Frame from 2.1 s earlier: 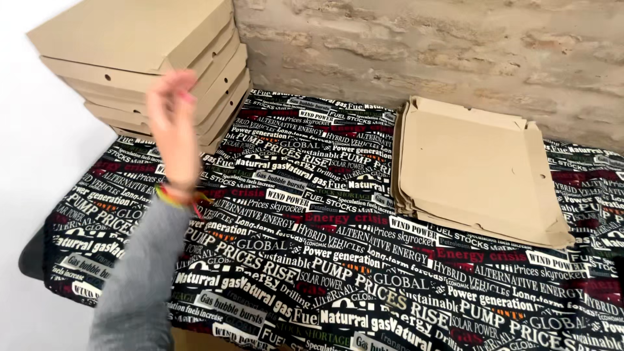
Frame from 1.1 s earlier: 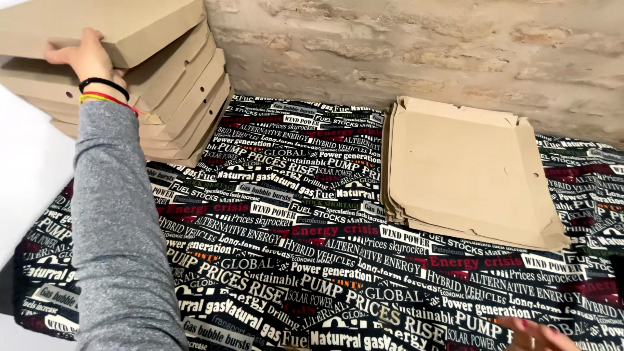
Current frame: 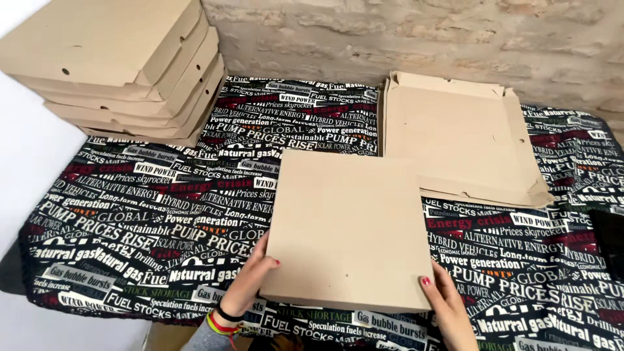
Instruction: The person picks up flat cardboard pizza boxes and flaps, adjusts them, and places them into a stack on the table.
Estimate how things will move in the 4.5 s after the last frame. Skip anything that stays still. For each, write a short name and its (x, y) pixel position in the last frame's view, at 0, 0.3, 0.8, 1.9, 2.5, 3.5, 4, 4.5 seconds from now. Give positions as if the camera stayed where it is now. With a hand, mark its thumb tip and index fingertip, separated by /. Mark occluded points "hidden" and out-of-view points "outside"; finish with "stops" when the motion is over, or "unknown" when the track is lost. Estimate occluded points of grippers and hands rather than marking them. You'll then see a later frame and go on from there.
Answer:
brown cardboard pizza box lid: (347, 226) (358, 226) (364, 230) (509, 147) (305, 103) (311, 115) stops
brown cardboard pizza box tray with torn corner: hidden hidden hidden (327, 244) (308, 264) (311, 265) (316, 266) (331, 256)
left hand: (274, 261)/(274, 229) (288, 261)/(282, 227) (280, 253)/(287, 228) (248, 252)/(251, 225) (225, 273)/(227, 241) (273, 185)/(279, 172) (269, 183)/(278, 177) (260, 178)/(266, 172)
right hand: (426, 279)/(425, 258) (425, 285)/(437, 263) (424, 291)/(434, 273) (509, 261)/(557, 230) (355, 147)/(330, 129) (389, 197)/(382, 193) (398, 197)/(392, 190) (424, 186)/(423, 178)

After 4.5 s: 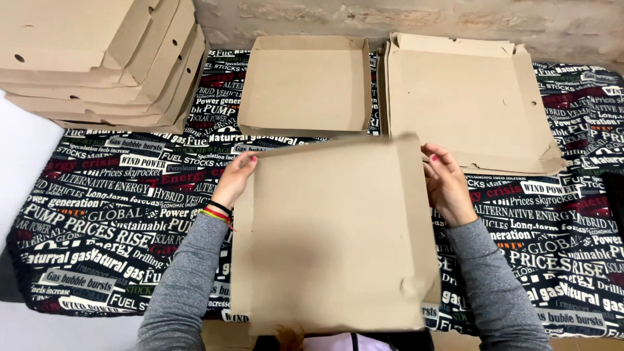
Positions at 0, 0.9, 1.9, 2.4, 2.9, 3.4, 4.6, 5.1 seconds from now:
brown cardboard pizza box lid: (306, 86) (306, 86) (306, 86) (306, 86) (306, 86) (306, 86) (308, 86) (309, 135)
brown cardboard pizza box tray with torn corner: (336, 236) (354, 152) (353, 151) (360, 155) (353, 185) (350, 166) (467, 101) (476, 103)
left hand: (257, 160)/(262, 153) (235, 148)/(245, 138) (252, 158)/(249, 156) (253, 160)/(251, 165) (276, 183)/(283, 171) (275, 175)/(276, 164) (316, 149)/(320, 129) (309, 196)/(319, 190)
right hand: (431, 157)/(430, 149) (425, 164)/(437, 146) (422, 164)/(435, 149) (433, 157)/(444, 148) (432, 159)/(437, 149) (424, 236)/(427, 211) (529, 156)/(561, 122) (428, 188)/(411, 172)

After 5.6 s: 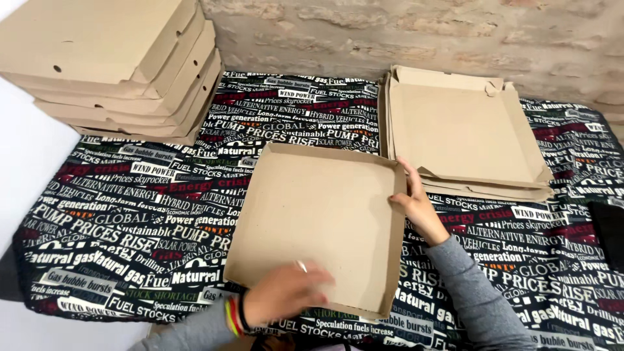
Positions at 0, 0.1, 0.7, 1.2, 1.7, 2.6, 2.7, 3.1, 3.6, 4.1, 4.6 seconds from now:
brown cardboard pizza box lid: (320, 228) (336, 228) (368, 246) (369, 243) (368, 245) (362, 198) (355, 225) (349, 261) (346, 260) (344, 267) (343, 258)
left hand: (324, 285)/(328, 277) (305, 234)/(311, 230) (302, 183)/(311, 155) (299, 183)/(309, 158) (298, 181)/(306, 158) (238, 159)/(270, 171) (237, 157)/(277, 172) (292, 189)/(295, 175) (287, 189)/(291, 177) (286, 191)/(290, 178) (277, 182)/(277, 171)
right hand: (391, 195)/(401, 155) (404, 199)/(412, 162) (448, 189)/(448, 178) (446, 190)/(436, 184) (438, 198)/(442, 176) (460, 184)/(459, 178) (451, 185)/(447, 179) (429, 188)/(423, 187) (423, 199)/(414, 194) (417, 203)/(421, 194) (442, 191)/(438, 177)

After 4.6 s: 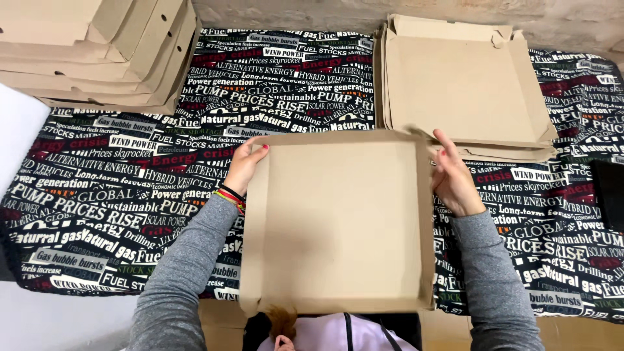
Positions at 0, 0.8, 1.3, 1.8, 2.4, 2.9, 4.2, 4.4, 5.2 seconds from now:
brown cardboard pizza box lid: (338, 222) (334, 231) (331, 231) (332, 229) (333, 193) (364, 163) (454, 95) (461, 87) (461, 87)
brown cardboard pizza box lid: (59, 18) (59, 18) (59, 18) (59, 18) (59, 18) (59, 18) (59, 18) (59, 18) outside
left hand: (269, 146)/(269, 135) (266, 144)/(280, 130) (279, 163)/(284, 130) (274, 161)/(276, 130) (258, 142)/(254, 122) (251, 136)/(267, 130) (239, 147)/(244, 138) (178, 120)/(175, 108) outside/(28, 5)
right hand: (443, 149)/(440, 135) (430, 150)/(423, 154) (417, 161)/(415, 155) (417, 157)/(421, 156) (406, 251)/(409, 231) (451, 230)/(447, 211) (455, 147)/(469, 138) (446, 194)/(450, 170) (431, 217)/(435, 198)

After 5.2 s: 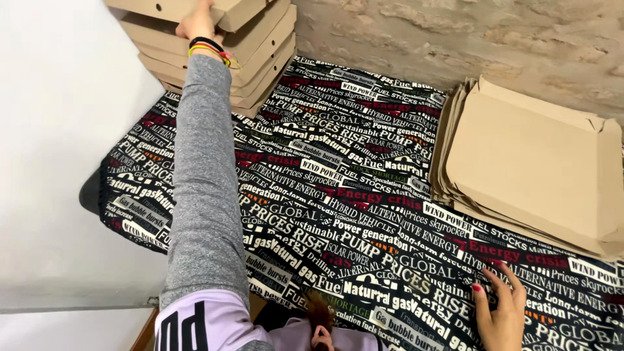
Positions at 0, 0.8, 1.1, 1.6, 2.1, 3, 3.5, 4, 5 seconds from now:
brown cardboard pizza box lid: (185, 8) (336, 161) (370, 230) (370, 225) (370, 227) (544, 227) (582, 252) (409, 294) (387, 280)
brown cardboard pizza box tray: hidden hidden hidden hidden hidden (357, 236) (348, 153) (344, 122) (344, 122)
left hand: outside/(189, 23) (252, 205)/(260, 181) (287, 250)/(296, 222) (298, 243)/(292, 219) (295, 253)/(299, 227) (314, 302)/(318, 296) (304, 198)/(315, 198) (354, 184)/(358, 184) (351, 187)/(358, 178)
right hand: (475, 288)/(484, 270) (457, 294)/(453, 267) (449, 301)/(445, 283) (436, 303)/(443, 280) (432, 311)/(444, 278) (542, 344)/(560, 322) outside (482, 289)/(479, 284) (482, 239)/(475, 232)

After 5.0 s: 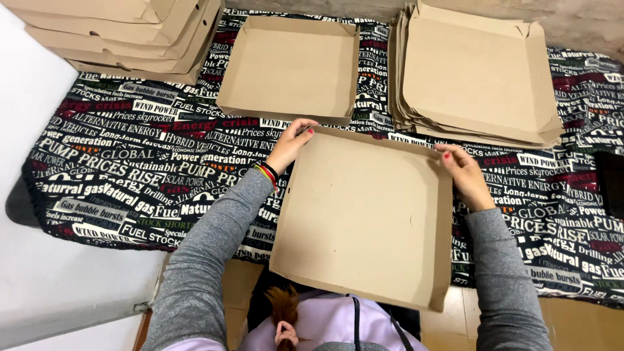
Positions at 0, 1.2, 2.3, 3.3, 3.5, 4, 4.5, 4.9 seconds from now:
brown cardboard pizza box lid: (366, 213) (363, 217) (362, 203) (345, 194) (342, 175) (345, 146) (338, 190) (336, 189)
left hand: (312, 130)/(317, 121) (299, 122)/(302, 124) (315, 119)/(313, 93) (293, 114)/(292, 112) (277, 102)/(272, 103) (240, 81)/(266, 92) (292, 123)/(290, 94) (291, 122)/(289, 93)
right hand: (443, 148)/(436, 144) (438, 165)/(442, 144) (435, 118)/(434, 117) (432, 129)/(434, 126) (423, 136)/(422, 123) (447, 126)/(445, 120) (435, 126)/(422, 123) (420, 137)/(414, 126)

